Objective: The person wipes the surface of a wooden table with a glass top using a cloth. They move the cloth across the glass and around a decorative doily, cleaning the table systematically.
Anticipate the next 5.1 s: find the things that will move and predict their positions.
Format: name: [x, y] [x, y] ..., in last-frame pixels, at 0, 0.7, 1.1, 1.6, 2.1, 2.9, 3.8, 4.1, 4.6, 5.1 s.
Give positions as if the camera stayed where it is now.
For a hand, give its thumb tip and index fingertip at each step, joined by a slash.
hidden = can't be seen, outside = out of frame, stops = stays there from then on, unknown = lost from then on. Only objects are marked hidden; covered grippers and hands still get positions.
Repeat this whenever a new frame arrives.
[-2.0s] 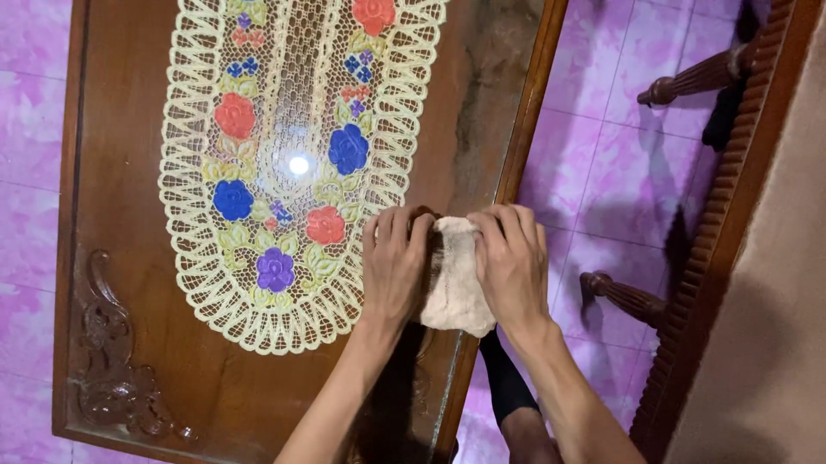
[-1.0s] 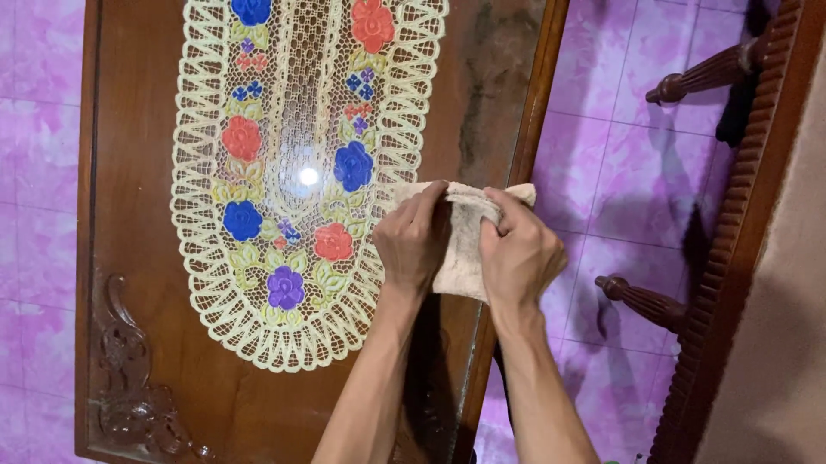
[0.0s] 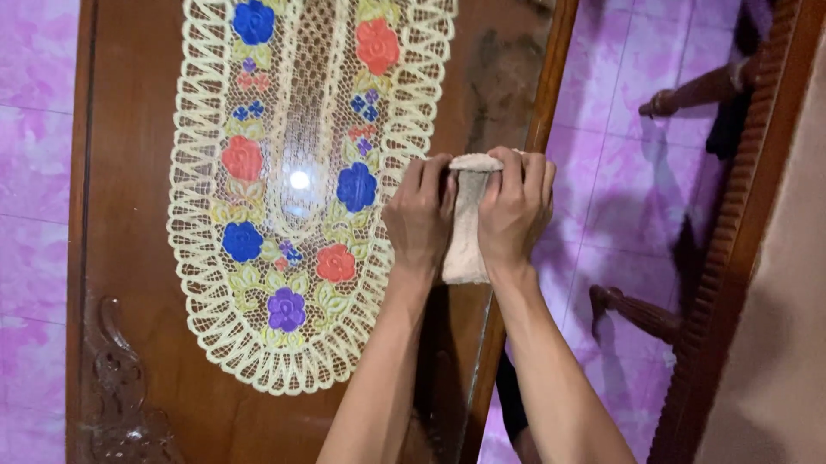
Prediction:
beige wiping cloth: [469, 217] [481, 192] [473, 206] [476, 217] [489, 109] [485, 188] [484, 198] [489, 181] [488, 51] [504, 94]
left hand: [452, 171]/[448, 160] [469, 146]/[466, 135] [461, 165]/[457, 148] [456, 180]/[456, 163] [469, 67]/[462, 57] [459, 151]/[457, 138] [461, 186]/[452, 159] [474, 181]/[460, 143] [483, 41]/outside [505, 90]/[472, 47]
right hand: [496, 170]/[489, 156] [504, 148]/[503, 134] [496, 177]/[491, 160] [492, 176]/[496, 163] [504, 75]/[511, 56] [497, 146]/[496, 135] [494, 173]/[489, 151] [495, 172]/[496, 128] [486, 42]/outside [503, 94]/[514, 34]

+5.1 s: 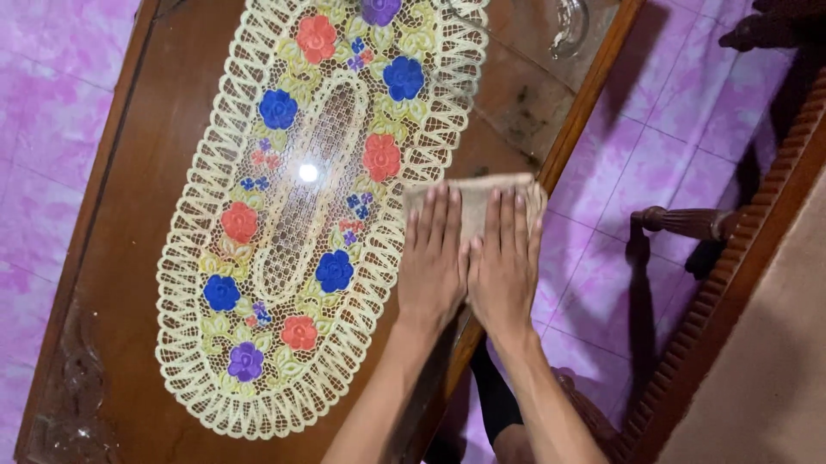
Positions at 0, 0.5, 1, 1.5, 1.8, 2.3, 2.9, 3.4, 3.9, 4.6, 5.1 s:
beige wiping cloth: [472, 241] [501, 168] [506, 168] [518, 134] [532, 112] [528, 131] [570, 31] [571, 62] [568, 19] [529, 67] [490, 92]
left hand: [473, 238]/[455, 193] [501, 166]/[491, 116] [503, 168]/[495, 119] [518, 134]/[508, 83] [527, 118]/[519, 63] [525, 134]/[513, 81] [566, 31]/outside [568, 68]/[550, 16] [564, 31]/outside [524, 87]/[484, 56] [482, 103]/[437, 87]
right hand: [473, 238]/[492, 194] [507, 164]/[533, 119] [509, 170]/[533, 125] [524, 133]/[549, 89] [533, 116]/[562, 69] [530, 136]/[561, 87] [577, 23]/outside [572, 65]/[597, 13] [564, 34]/outside [526, 80]/[510, 32] [480, 107]/[454, 60]

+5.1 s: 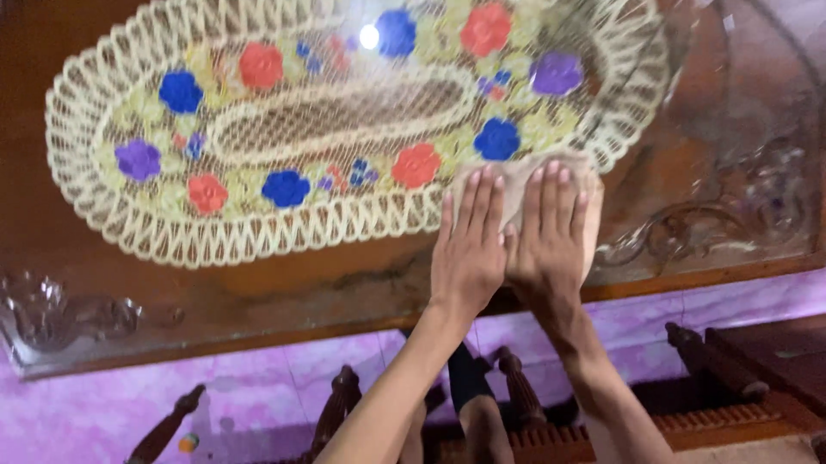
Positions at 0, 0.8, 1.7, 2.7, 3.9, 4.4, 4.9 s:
beige wiping cloth: [521, 224] [433, 223] [395, 214] [385, 232] [357, 318] [304, 322] [253, 302]
left hand: [509, 224]/[500, 176] [418, 216]/[393, 180] [385, 205]/[335, 182] [377, 230]/[343, 198] [349, 318]/[317, 292] [292, 320]/[245, 311] [254, 290]/[204, 280]
right hand: [505, 222]/[533, 171] [415, 219]/[423, 170] [392, 218]/[370, 175] [387, 238]/[373, 193] [374, 326]/[339, 298] [321, 321]/[286, 303] [254, 300]/[213, 290]

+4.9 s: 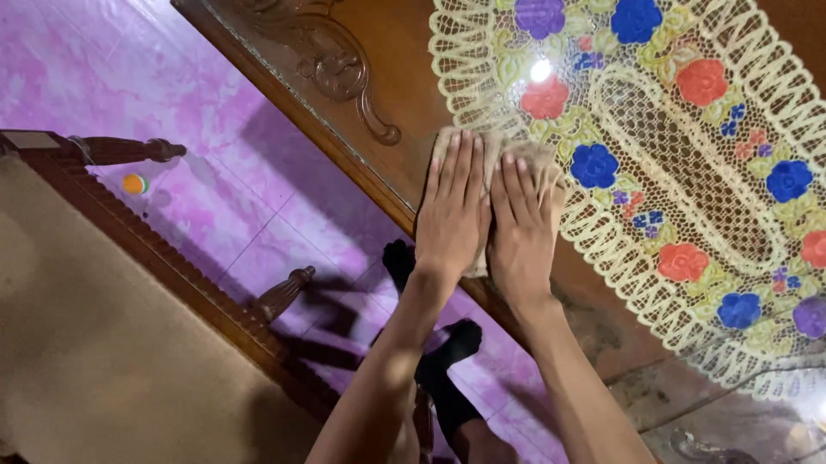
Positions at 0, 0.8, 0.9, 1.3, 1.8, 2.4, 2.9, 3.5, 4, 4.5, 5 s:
beige wiping cloth: [492, 204] [441, 130] [438, 154] [400, 113] [403, 97] [504, 229] [551, 130] [573, 305] [693, 291] [607, 348] [667, 339]
left hand: [486, 191]/[480, 143] [437, 126]/[421, 72] [432, 147]/[417, 98] [392, 104]/[375, 56] [400, 98]/[382, 39] [497, 223]/[497, 175] [540, 121]/[558, 58] [516, 290]/[591, 264] [702, 283]/[753, 254] [592, 350]/[639, 319] [682, 341]/[735, 312]
right hand: [500, 205]/[494, 164] [446, 129]/[434, 92] [446, 160]/[430, 123] [408, 107]/[391, 78] [403, 95]/[394, 54] [497, 228]/[504, 197] [542, 124]/[561, 85] [564, 321]/[596, 290] [695, 300]/[738, 274] [614, 375]/[637, 340] [659, 351]/[694, 326]

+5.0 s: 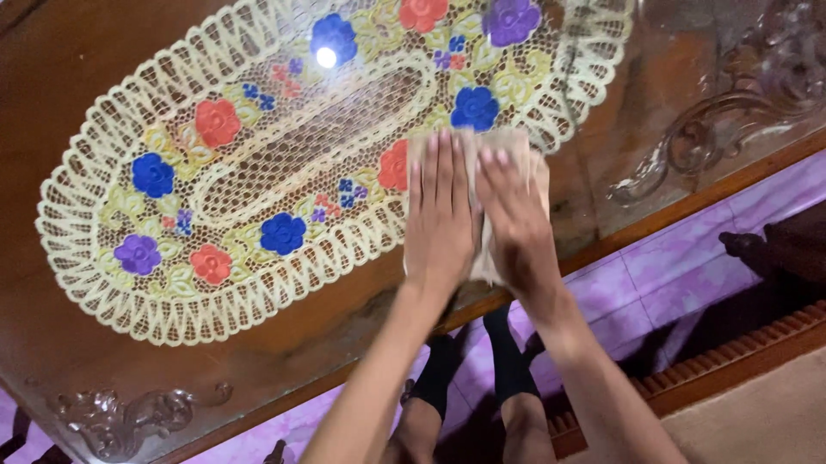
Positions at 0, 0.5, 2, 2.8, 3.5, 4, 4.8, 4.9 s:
beige wiping cloth: [476, 205] [496, 129] [642, 128] [592, 215] [802, 62] [689, 162] outside outside
left hand: [480, 193]/[456, 139] [501, 118]/[481, 57] [643, 124]/[653, 59] [595, 219]/[599, 162] [799, 66]/outside [666, 179]/[692, 119] outside outside
right hand: [498, 203]/[476, 166] [525, 138]/[500, 86] [659, 137]/[663, 88] [584, 237]/[604, 192] [811, 77]/outside [700, 187]/[710, 140] outside outside

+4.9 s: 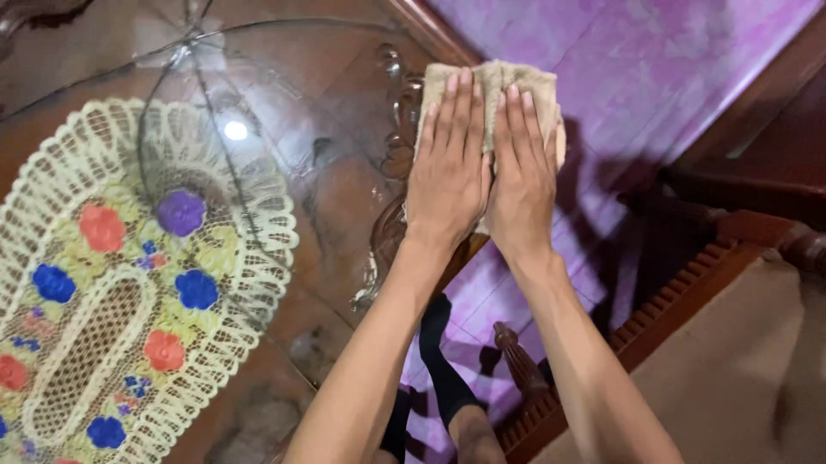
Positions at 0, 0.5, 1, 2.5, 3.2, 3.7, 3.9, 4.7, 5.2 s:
beige wiping cloth: [485, 147] [405, 264] [389, 278] [435, 188] [393, 93] [336, 36] [368, 75] [323, 127] [280, 125]
left hand: [487, 156]/[477, 89] [399, 280]/[380, 225] [389, 293]/[370, 241] [437, 194]/[387, 158] [382, 97]/[334, 61] [338, 37]/[271, 11] [371, 78]/[312, 51] [324, 159]/[272, 123] [284, 142]/[224, 121]
right hand: [490, 156]/[498, 101] [405, 287]/[402, 240] [393, 298]/[385, 252] [454, 202]/[417, 157] [410, 88]/[367, 54] [344, 37]/outside [378, 85]/[344, 42] [328, 118]/[281, 108] [291, 129]/[242, 109]

